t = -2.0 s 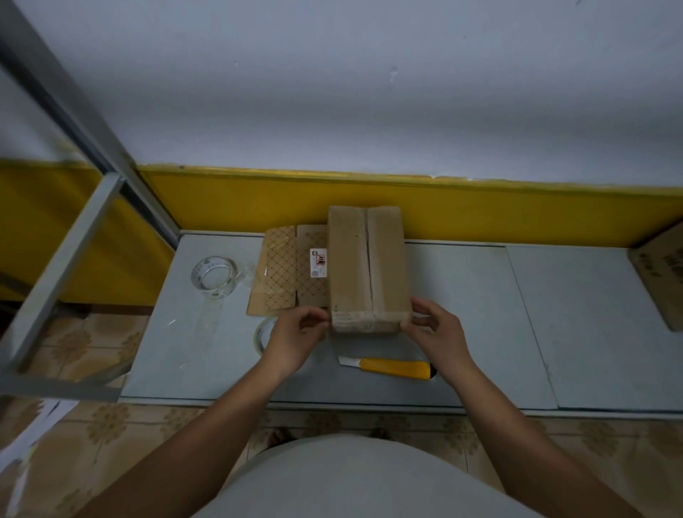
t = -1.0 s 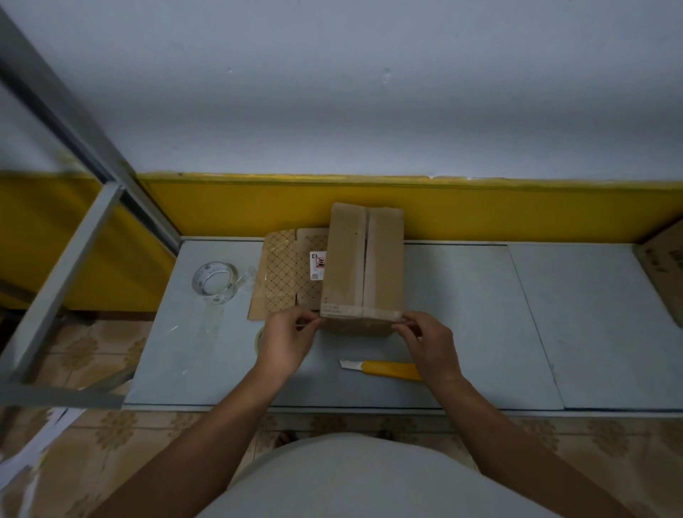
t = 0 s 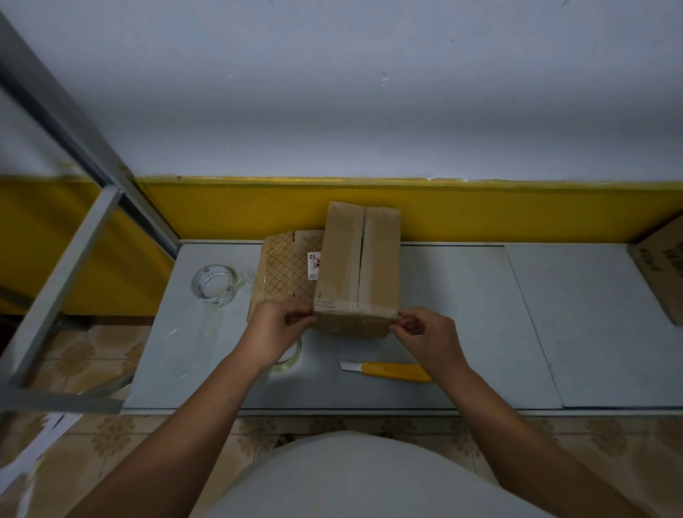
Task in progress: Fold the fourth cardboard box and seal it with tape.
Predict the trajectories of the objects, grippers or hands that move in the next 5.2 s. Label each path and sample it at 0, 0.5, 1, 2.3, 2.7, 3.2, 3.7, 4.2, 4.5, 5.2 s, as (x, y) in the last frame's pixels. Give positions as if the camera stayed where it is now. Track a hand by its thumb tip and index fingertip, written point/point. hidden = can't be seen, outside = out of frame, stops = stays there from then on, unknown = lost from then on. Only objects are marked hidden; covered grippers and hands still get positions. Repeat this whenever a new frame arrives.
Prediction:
small brown cardboard box: (359, 267) (359, 268) (363, 269) (365, 264) (373, 286) (384, 276) (356, 268) (349, 266) stops
yellowish roll of clear tape: (281, 351) (281, 351) (281, 351) (281, 351) (281, 351) (281, 351) (281, 351) (275, 341) (285, 326) (347, 325)
left hand: (311, 321)/(315, 311) (327, 324)/(314, 302) (349, 326)/(349, 316) (342, 290)/(303, 266) (329, 293)/(316, 247) (337, 286)/(308, 267) (313, 267)/(309, 254) (291, 361)/(291, 351) (300, 354)/(296, 353) (343, 360)/(343, 358)
right hand: (394, 330)/(398, 314) (379, 325)/(401, 314) (365, 329)/(363, 317) (366, 319)/(383, 303) (429, 278)/(445, 276) (427, 291)/(430, 294) (377, 308)/(390, 298) (376, 333)/(381, 347) (337, 344)/(337, 316) (353, 339)/(357, 281)

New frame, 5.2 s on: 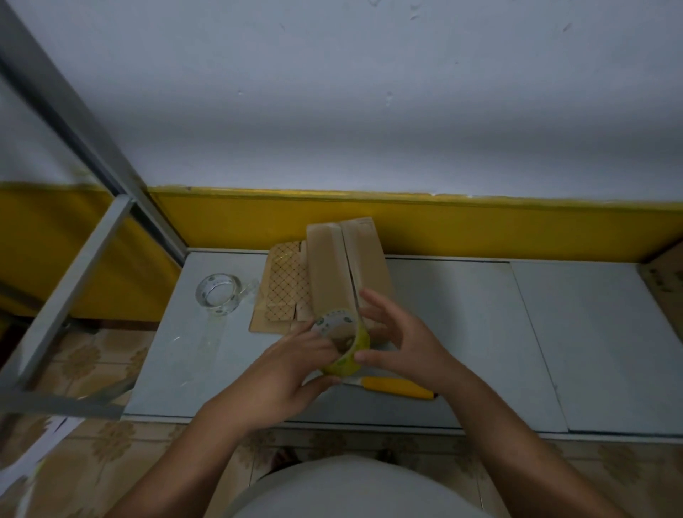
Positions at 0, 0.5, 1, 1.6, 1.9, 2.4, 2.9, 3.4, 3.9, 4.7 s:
yellowish roll of clear tape: (340, 342) (321, 331) (318, 328) (319, 327) (319, 329) (320, 331) (315, 325) (315, 325) (321, 333) (321, 326)
left hand: (341, 374)/(341, 372) (333, 359)/(332, 352) (341, 348)/(340, 350) (345, 349)/(344, 337) (344, 350)/(342, 339) (344, 356)/(337, 352) (338, 350)/(329, 351) (338, 357)/(331, 350) (343, 357)/(333, 357) (343, 354)/(336, 347)
right hand: (351, 353)/(358, 295) (348, 335)/(346, 314) (341, 341)/(341, 319) (351, 331)/(355, 311) (350, 334)/(357, 315) (355, 332)/(359, 312) (361, 323)/(354, 310) (350, 331)/(347, 327) (356, 334)/(360, 344) (360, 330)/(365, 321)

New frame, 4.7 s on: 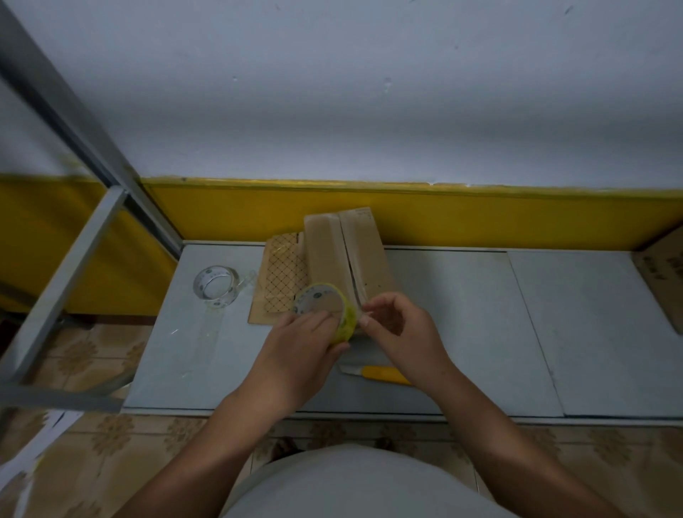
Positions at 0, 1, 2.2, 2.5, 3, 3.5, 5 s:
yellowish roll of clear tape: (323, 314) (325, 315) (326, 326) (323, 323) (322, 329) (337, 336) (285, 338)
left hand: (344, 342)/(336, 336) (344, 350)/(338, 341) (352, 350)/(343, 343) (347, 345)/(340, 341) (350, 345)/(343, 341) (350, 353)/(337, 369) (312, 320)/(281, 342)
right hand: (360, 318)/(366, 310) (359, 319)/(364, 308) (358, 333)/(367, 331) (355, 323)/(351, 307) (358, 323)/(353, 326) (373, 311)/(365, 323) (411, 306)/(407, 316)

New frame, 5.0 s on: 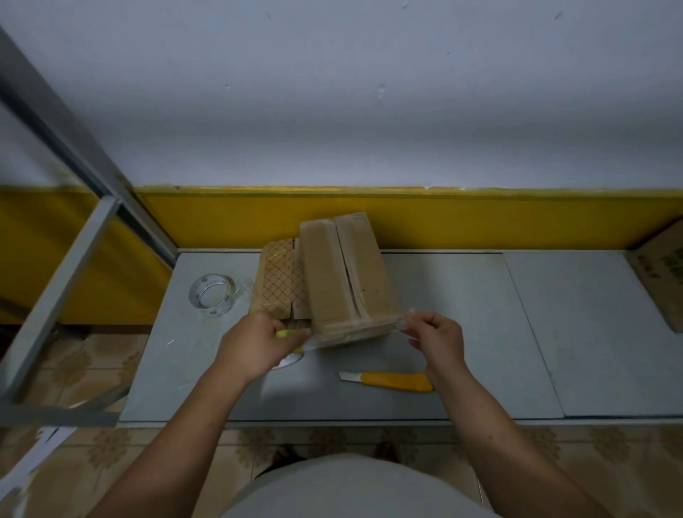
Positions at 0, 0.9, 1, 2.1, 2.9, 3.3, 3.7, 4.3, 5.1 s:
small brown cardboard box: (348, 279) (348, 279) (348, 279) (368, 280) stops
yellowish roll of clear tape: (283, 346) (285, 341) (290, 344) (349, 355) (326, 375) (319, 381) (320, 383) (316, 379) (286, 357)
yellow utility knife: (391, 380) (391, 380) (391, 380) (391, 380) (391, 380) (400, 391) (377, 378) (361, 371) (390, 384)
left hand: (311, 328)/(279, 351) (322, 329)/(279, 343) (322, 331)/(279, 353) (365, 342)/(349, 367) (357, 348)/(337, 346) (346, 346)/(342, 356) (342, 351)/(341, 364) (337, 354)/(340, 365) (309, 372)/(317, 364)
right hand: (410, 311)/(405, 321) (409, 318)/(408, 325) (406, 322)/(406, 328) (396, 316)/(424, 303) (409, 332)/(422, 334) (406, 406)/(408, 392) (381, 395)/(383, 394) (371, 374)/(371, 391) (399, 394)/(399, 379)

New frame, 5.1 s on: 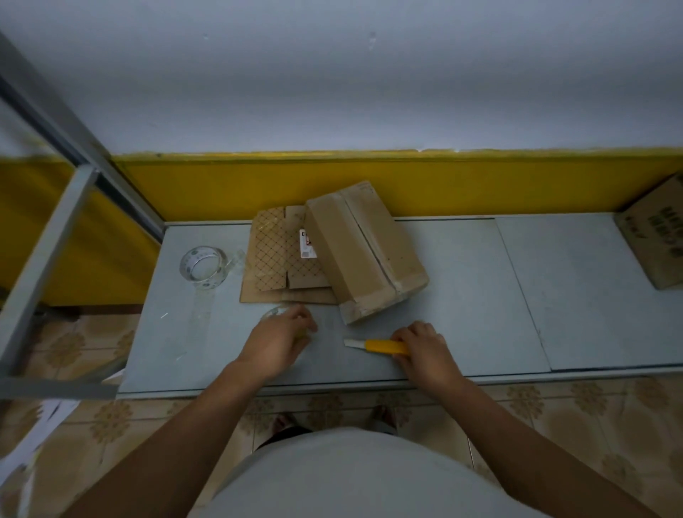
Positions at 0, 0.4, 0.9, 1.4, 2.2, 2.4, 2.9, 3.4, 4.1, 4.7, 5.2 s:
small brown cardboard box: (365, 251) (365, 251) (365, 251) (365, 252) (361, 251) (367, 249) (361, 246) (367, 245) (364, 245) (365, 244) (345, 235)
yellowish roll of clear tape: (283, 324) (286, 332) (286, 331) (293, 338) stops
left hand: (306, 338)/(313, 331) (315, 350)/(321, 336) (312, 350)/(330, 327) (339, 293)/(340, 311) (333, 315)/(317, 311) (333, 306)/(323, 315) (333, 300)/(316, 310) (337, 289)/(330, 271) (348, 306)/(358, 295) (354, 293)/(352, 286) (363, 246)/(332, 227)
right hand: (395, 356)/(394, 342) (396, 356)/(396, 341) (401, 328)/(400, 329) (419, 267)/(419, 260) (388, 313)/(401, 291) (394, 307)/(413, 311) (387, 308)/(408, 311) (395, 300)/(398, 280) (378, 304)/(372, 288) (402, 276)/(409, 265) (361, 260)/(368, 245)

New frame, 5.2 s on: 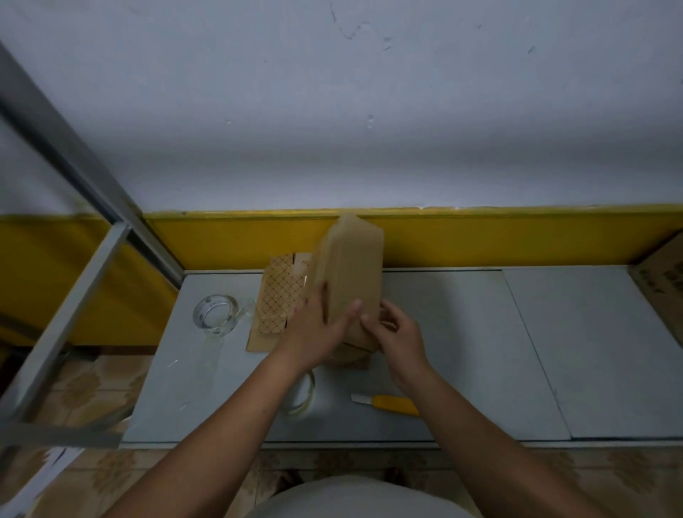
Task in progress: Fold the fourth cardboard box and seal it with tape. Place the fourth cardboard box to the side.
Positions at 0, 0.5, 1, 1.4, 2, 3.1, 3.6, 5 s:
small brown cardboard box: (345, 290) (331, 299) (360, 300) (474, 307) outside outside outside outside
left hand: (361, 303)/(334, 281) (332, 300)/(304, 291) (330, 296)/(322, 288) (432, 303)/(431, 285) outside outside (652, 302)/(634, 294) (671, 304)/(604, 279)
right hand: (362, 314)/(370, 298) (328, 320)/(340, 290) (312, 358)/(311, 314) (533, 341)/(555, 328) outside outside outside outside/(666, 257)

